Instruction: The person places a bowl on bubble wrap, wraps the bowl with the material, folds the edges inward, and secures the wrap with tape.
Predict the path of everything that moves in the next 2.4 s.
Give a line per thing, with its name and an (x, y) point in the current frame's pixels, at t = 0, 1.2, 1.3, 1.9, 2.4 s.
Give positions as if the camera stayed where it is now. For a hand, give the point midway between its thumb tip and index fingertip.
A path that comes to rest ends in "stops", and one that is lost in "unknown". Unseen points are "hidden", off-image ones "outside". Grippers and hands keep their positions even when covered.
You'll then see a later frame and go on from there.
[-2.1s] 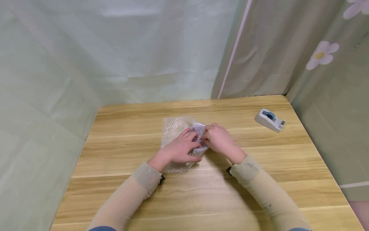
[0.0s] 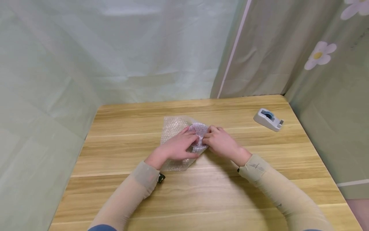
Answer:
left hand: (193, 149) (157, 122) (158, 124) (159, 124) (164, 117)

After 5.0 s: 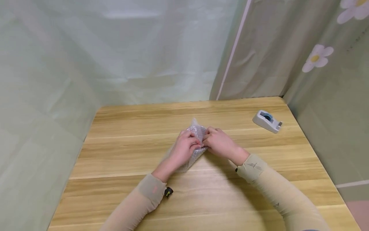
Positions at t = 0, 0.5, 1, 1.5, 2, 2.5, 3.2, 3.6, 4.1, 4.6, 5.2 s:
left hand: (195, 146) (195, 146) (194, 144) (193, 143) (193, 146) (193, 146) (192, 144) (173, 150) (159, 169) (155, 174) (165, 170)

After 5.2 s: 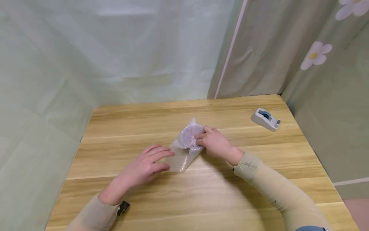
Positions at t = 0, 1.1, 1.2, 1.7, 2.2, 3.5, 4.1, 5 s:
sheet of bubble wrap: (186, 147) (190, 143) (191, 142) (192, 140) (192, 140) (194, 141) (195, 140) (193, 138)
left hand: (162, 169) (175, 148) (177, 145) (185, 133) (191, 126) (190, 134) (190, 133) (183, 130)

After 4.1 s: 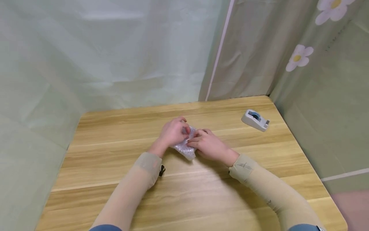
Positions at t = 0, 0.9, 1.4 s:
left hand: (182, 136) (175, 133) (174, 133)

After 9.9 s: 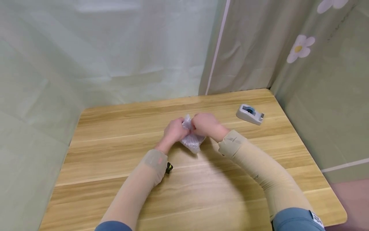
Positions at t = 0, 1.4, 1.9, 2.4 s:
right hand: (189, 132) (190, 128) (188, 124) (191, 123)

